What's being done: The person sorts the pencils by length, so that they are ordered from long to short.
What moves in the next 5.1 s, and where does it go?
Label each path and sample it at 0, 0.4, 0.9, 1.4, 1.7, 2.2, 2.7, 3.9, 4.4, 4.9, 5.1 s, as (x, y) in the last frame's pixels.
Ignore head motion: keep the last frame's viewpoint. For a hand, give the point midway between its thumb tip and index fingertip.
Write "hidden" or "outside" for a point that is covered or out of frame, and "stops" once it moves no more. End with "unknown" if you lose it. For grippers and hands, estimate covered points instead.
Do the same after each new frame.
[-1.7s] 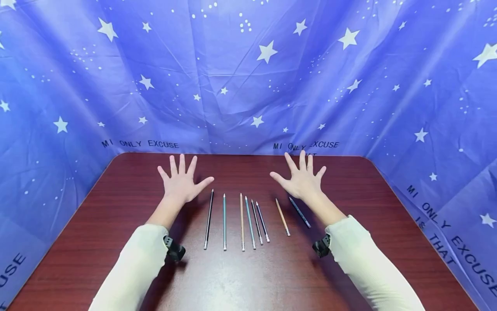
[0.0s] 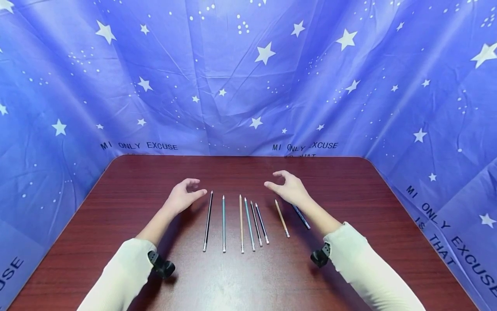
left hand: (204, 187) (209, 194) (213, 200) (214, 202) (214, 202) (215, 202) (214, 204) (212, 202) (209, 202) stops
right hand: (273, 180) (260, 191) (246, 202) (240, 207) (240, 208) (240, 209) (240, 212) (237, 208) (239, 208) (239, 206) (240, 203)

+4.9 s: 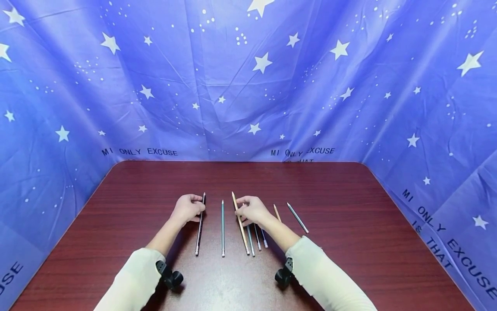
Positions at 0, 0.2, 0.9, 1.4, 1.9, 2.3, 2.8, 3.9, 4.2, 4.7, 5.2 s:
long black pencil: (200, 224) (199, 223) (205, 215) (209, 210) (210, 209) (211, 209) (208, 200) (204, 185) (203, 187) (203, 191) (203, 194)
long yellow pencil: (241, 223) (240, 221) (239, 211) (237, 207) (237, 207) (237, 208) (238, 208) (241, 208) stops
left hand: (205, 206) (205, 204) (209, 195) (212, 191) (213, 189) (213, 188) (210, 181) (208, 169) (206, 172) (207, 178) (207, 180)
right hand: (238, 209) (238, 207) (239, 195) (238, 192) (237, 192) (237, 193) (238, 193) (241, 193) stops

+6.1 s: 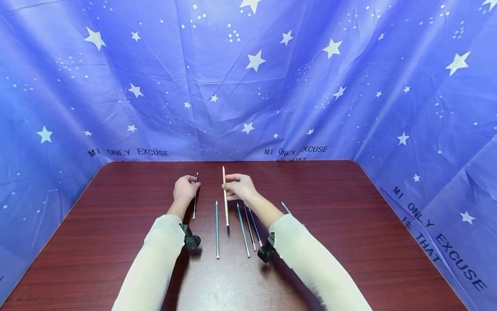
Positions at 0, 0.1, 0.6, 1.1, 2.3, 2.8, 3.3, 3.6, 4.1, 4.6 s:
long yellow pencil: (225, 197) (224, 195) (216, 191) (209, 190) (205, 193) stops
right hand: (226, 182) (224, 181) (217, 177) (213, 177) (207, 180) stops

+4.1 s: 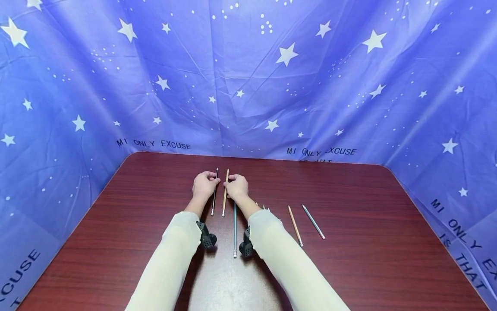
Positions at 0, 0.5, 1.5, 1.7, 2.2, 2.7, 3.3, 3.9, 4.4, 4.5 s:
left hand: (221, 177) (221, 177) (222, 177) (223, 176) (228, 182) (234, 191) (239, 206) (240, 217) stops
right hand: (229, 180) (228, 180) (236, 177) (238, 178) (244, 183) (250, 191) (258, 207) (260, 218) stops

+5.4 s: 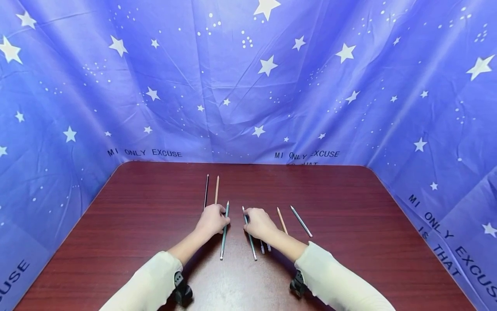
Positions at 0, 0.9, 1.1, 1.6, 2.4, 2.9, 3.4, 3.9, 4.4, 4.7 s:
teal pencil: (224, 231) (226, 229) (226, 229) (226, 225) (231, 221) (232, 218) (232, 218) (231, 216) (230, 207) (229, 201)
teal pencil: (249, 232) (248, 232) (248, 230) (248, 225) (244, 220) (245, 218) stops
left hand: (231, 218) (230, 217) (231, 216) (230, 211) (233, 206) (234, 204) (234, 203) (234, 201) (232, 192) (232, 187)
right hand: (248, 220) (247, 219) (247, 219) (247, 216) (245, 208) (245, 207) (246, 206) (246, 206) stops

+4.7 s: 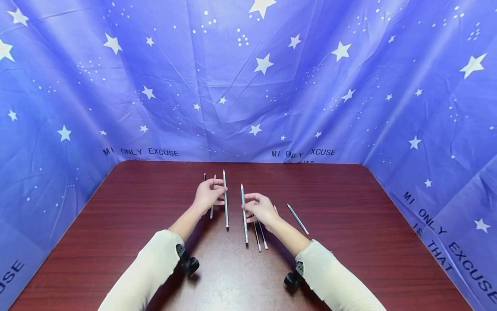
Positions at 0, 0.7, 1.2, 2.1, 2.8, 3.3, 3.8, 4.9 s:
teal pencil: (245, 214) (245, 214) (246, 213) (248, 210) (250, 200) (250, 195) (250, 192) (243, 195)
right hand: (246, 202) (247, 202) (248, 201) (250, 199) (253, 189) (253, 184) (252, 182) (245, 184)

